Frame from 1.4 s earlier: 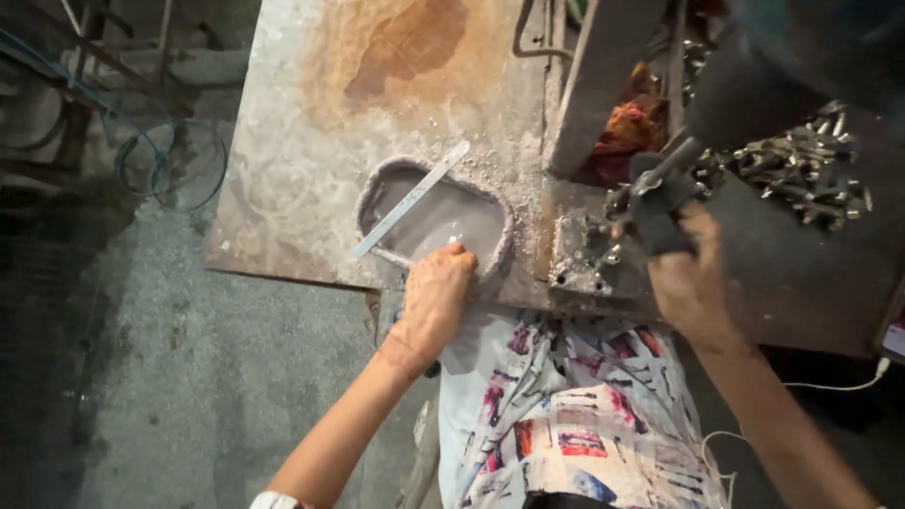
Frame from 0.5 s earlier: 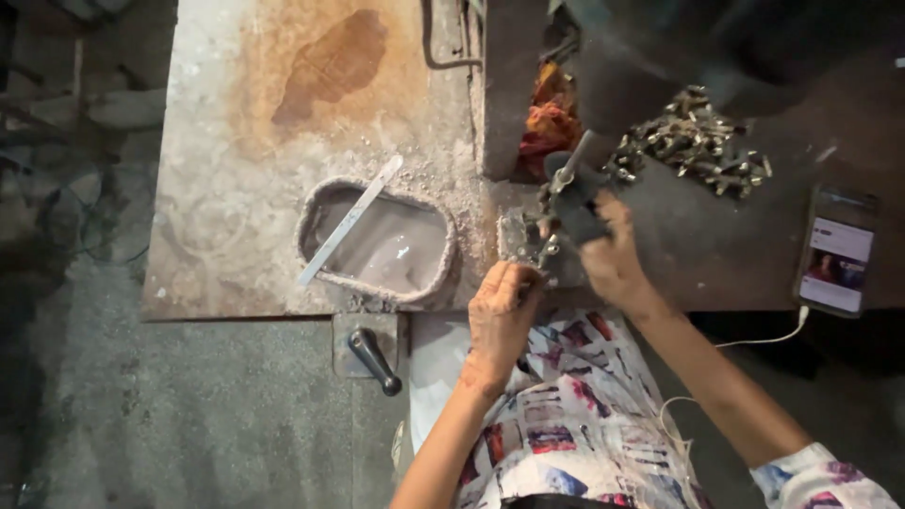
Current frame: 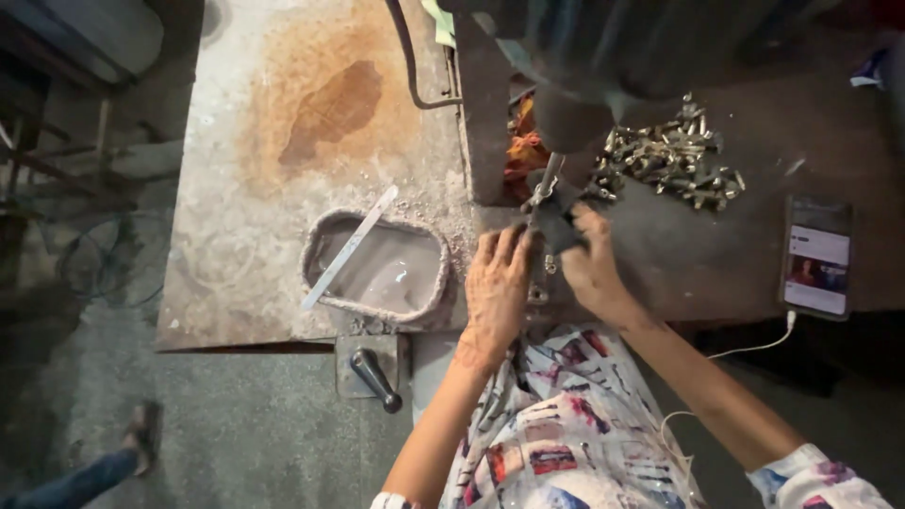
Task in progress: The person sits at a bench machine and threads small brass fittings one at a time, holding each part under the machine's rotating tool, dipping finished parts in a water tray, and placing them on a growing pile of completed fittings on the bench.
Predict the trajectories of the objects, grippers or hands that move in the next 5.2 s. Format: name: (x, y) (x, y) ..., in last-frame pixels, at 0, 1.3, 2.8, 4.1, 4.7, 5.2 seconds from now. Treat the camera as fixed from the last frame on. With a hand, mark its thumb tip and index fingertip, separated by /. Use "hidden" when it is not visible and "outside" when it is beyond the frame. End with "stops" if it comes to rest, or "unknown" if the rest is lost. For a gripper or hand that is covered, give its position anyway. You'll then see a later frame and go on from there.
dark grey cloth: (556, 219) (570, 269) (544, 227) (550, 190) (544, 196) (575, 221)
small flanged brass fitting: (542, 194) (548, 258) (526, 200) (524, 188) (518, 190) (559, 192)
left hand: (529, 264)/(533, 228) (522, 269)/(535, 236) (520, 268)/(524, 245) (543, 285)/(554, 248) (564, 238)/(565, 218) (411, 304)/(419, 285)
right hand: (562, 232)/(559, 212) (565, 269)/(553, 253) (562, 254)/(570, 220) (571, 196)/(548, 172) (555, 208)/(537, 186) (567, 240)/(579, 209)

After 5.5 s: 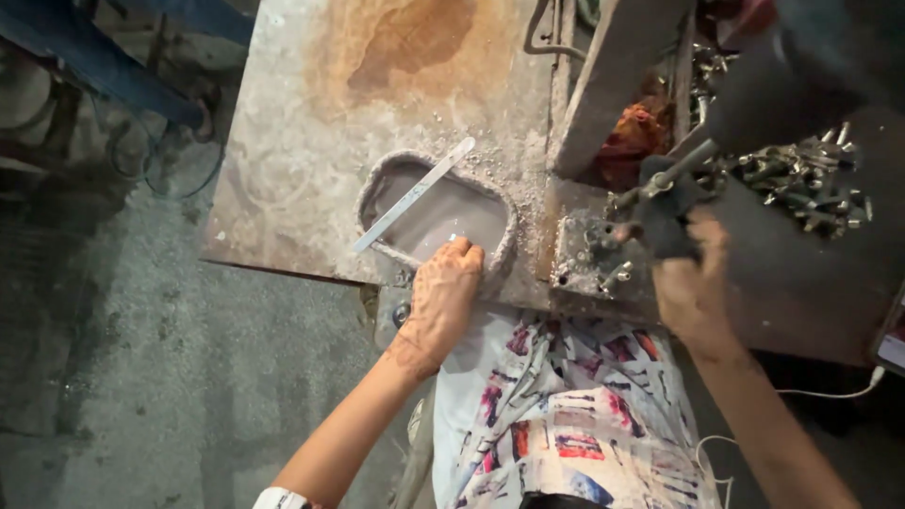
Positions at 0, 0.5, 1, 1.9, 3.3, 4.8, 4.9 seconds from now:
dark grey cloth: (665, 215) (661, 226) (653, 219) (647, 220) (687, 269) (740, 322) (745, 324)
small slim metal rod: (455, 238) (490, 266) (599, 291) hidden hidden (683, 312) (690, 315)
small flanged brass fitting: (658, 184) (651, 190) (643, 187) (641, 185) (659, 256) (681, 309) (685, 311)
left hand: (468, 273)/(472, 267) (474, 273)/(481, 264) (590, 310)/(589, 294) (576, 270)/(570, 242) (608, 287)/(622, 251) (660, 331)/(664, 302) (666, 334)/(670, 307)
right hand: (651, 228)/(639, 203) (651, 235)/(641, 196) (638, 227)/(632, 197) (634, 221)/(621, 205) (686, 282)/(690, 260) (710, 328)/(713, 287) (715, 330)/(719, 290)

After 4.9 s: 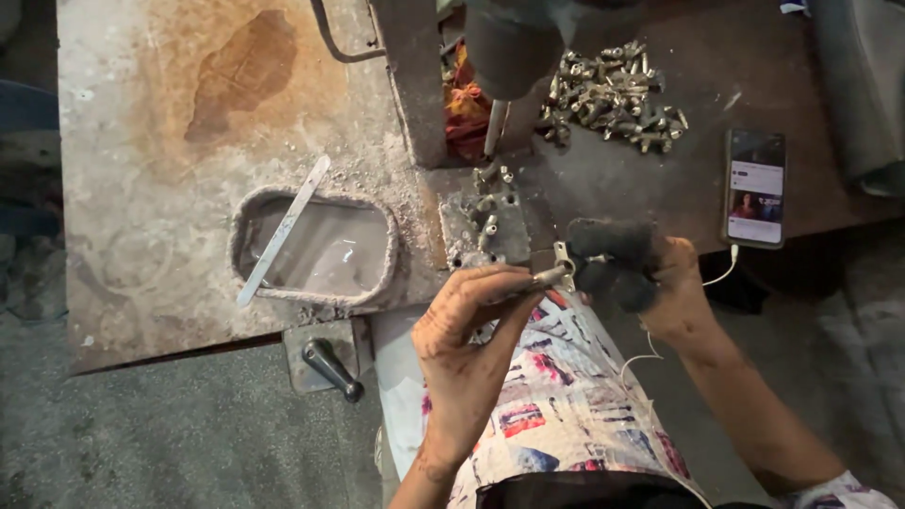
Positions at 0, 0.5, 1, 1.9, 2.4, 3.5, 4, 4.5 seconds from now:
dark grey cloth: (614, 260) (561, 200) (575, 112) (602, 212) (534, 285) (471, 171) (467, 166) (469, 187)
small slim metal rod: (546, 277) (520, 287) (496, 310) (340, 262) (383, 277) hidden hidden hidden
small flanged brass fitting: hidden hidden hidden (595, 183) (506, 265) (491, 175) stops
left hand: (534, 301)/(526, 276) (513, 309)/(503, 286) (493, 328)/(485, 309) (364, 294)/(367, 284) (366, 282)/(374, 267) (454, 267)/(425, 231) (463, 299)/(471, 242) (501, 300)/(488, 260)
right hand: (593, 274)/(585, 237) (561, 215)/(565, 187) (597, 129)/(594, 103) (592, 236)/(581, 190) (519, 291)/(496, 280) (457, 183)/(454, 155) (455, 183)/(457, 158) (472, 210)/(454, 188)

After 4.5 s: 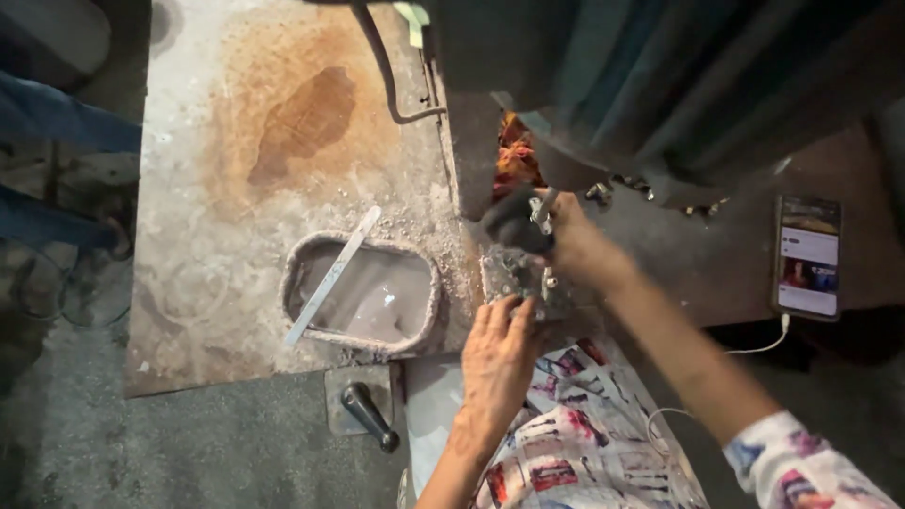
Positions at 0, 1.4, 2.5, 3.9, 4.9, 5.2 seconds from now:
dark grey cloth: (515, 222) (517, 200) (520, 199) (512, 213) (689, 281) (736, 299)
left hand: (539, 336)/(529, 295) (517, 288)/(517, 241) (490, 322)/(478, 299) (496, 292)/(470, 254) (575, 411)/(566, 389) (696, 208)/(687, 126)
right hand: (516, 244)/(501, 223) (502, 211)/(499, 195) (505, 197)/(507, 189) (525, 195)/(504, 189) (705, 381)/(675, 329) (744, 345)/(738, 296)

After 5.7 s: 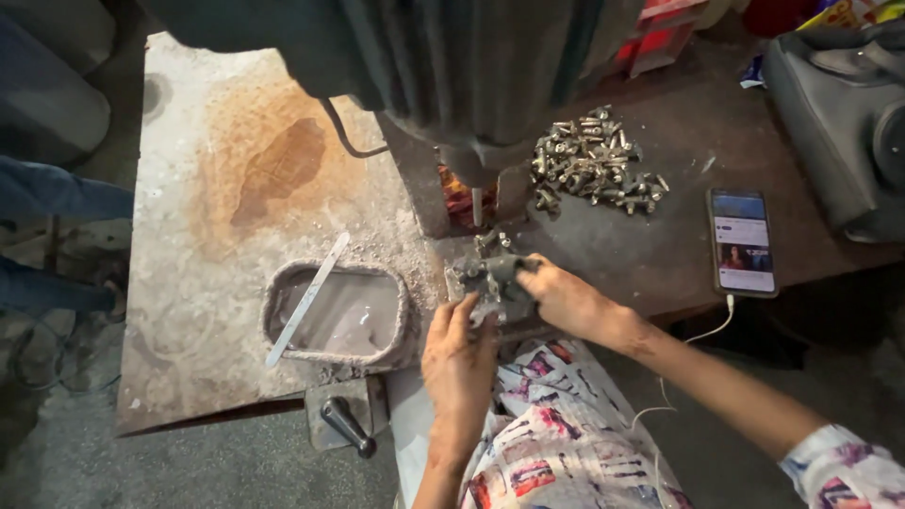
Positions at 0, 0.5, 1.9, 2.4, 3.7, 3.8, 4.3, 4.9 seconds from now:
dark grey cloth: (506, 280) (474, 240) (462, 255) (460, 242) (451, 242) (454, 244) (452, 248) (478, 197)
small flanged brass fitting: hidden (494, 234) (470, 234) (474, 222) (461, 242) (466, 240) (470, 233) (499, 211)
handful of brass fittings: hidden hidden (600, 171) (600, 171) (608, 152) (610, 145) (571, 234) (571, 234)
left hand: (489, 317)/(473, 294) (495, 288)/(449, 244) (542, 311)/(542, 292) (507, 330)/(514, 298) (610, 200)/(618, 176) (621, 178)/(623, 167) (592, 298)/(593, 279) (376, 336)/(383, 321)
right hand: (543, 294)/(522, 283) (468, 240)/(466, 229) (483, 249)/(462, 234) (473, 258)/(462, 249) (472, 258)/(453, 219) (473, 251)/(451, 222) (465, 250)/(456, 239) (466, 208)/(471, 192)

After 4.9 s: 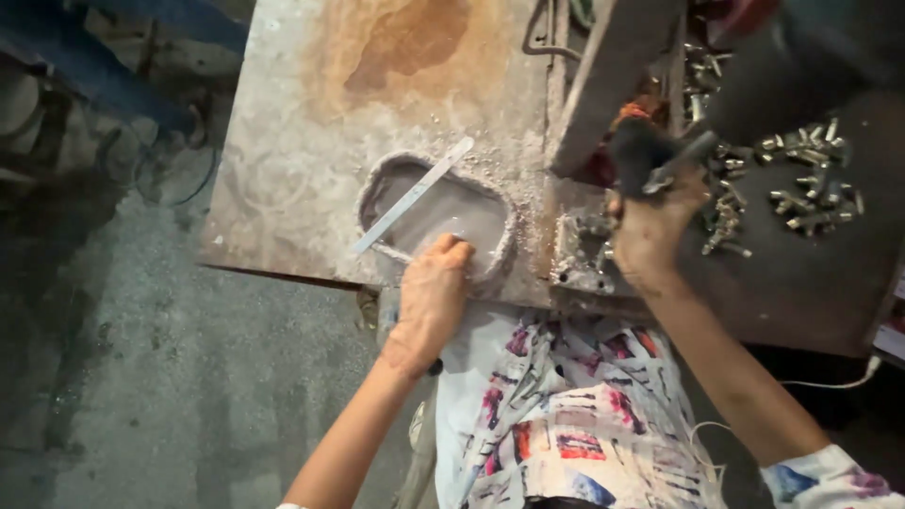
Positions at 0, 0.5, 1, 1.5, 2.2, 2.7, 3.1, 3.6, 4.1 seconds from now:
dark grey cloth: (641, 156) (636, 166) (611, 173) (607, 168) (597, 177) (591, 221) (632, 369) (670, 329) (573, 241)
small slim metal rod: hidden (455, 258) (567, 289) hidden hidden hidden hidden hidden hidden
small flanged brass fitting: (659, 180) (661, 190) (635, 192) (627, 189) (622, 197) (613, 231) hidden hidden hidden
left hand: (458, 264)/(469, 251) (460, 265)/(463, 254) (564, 306)/(562, 292) (571, 255)/(583, 225) (561, 267)/(547, 230) (573, 244)/(580, 218) (614, 381)/(621, 364) (704, 313)/(718, 286) (580, 275)/(573, 243)
right hand: (621, 164)/(633, 146) (620, 171)/(632, 161) (597, 176)/(599, 167) (589, 174)/(602, 152) (592, 181)/(599, 161) (609, 233)/(614, 228) (660, 421)/(644, 365) (691, 368)/(666, 332) (612, 287)/(588, 240)

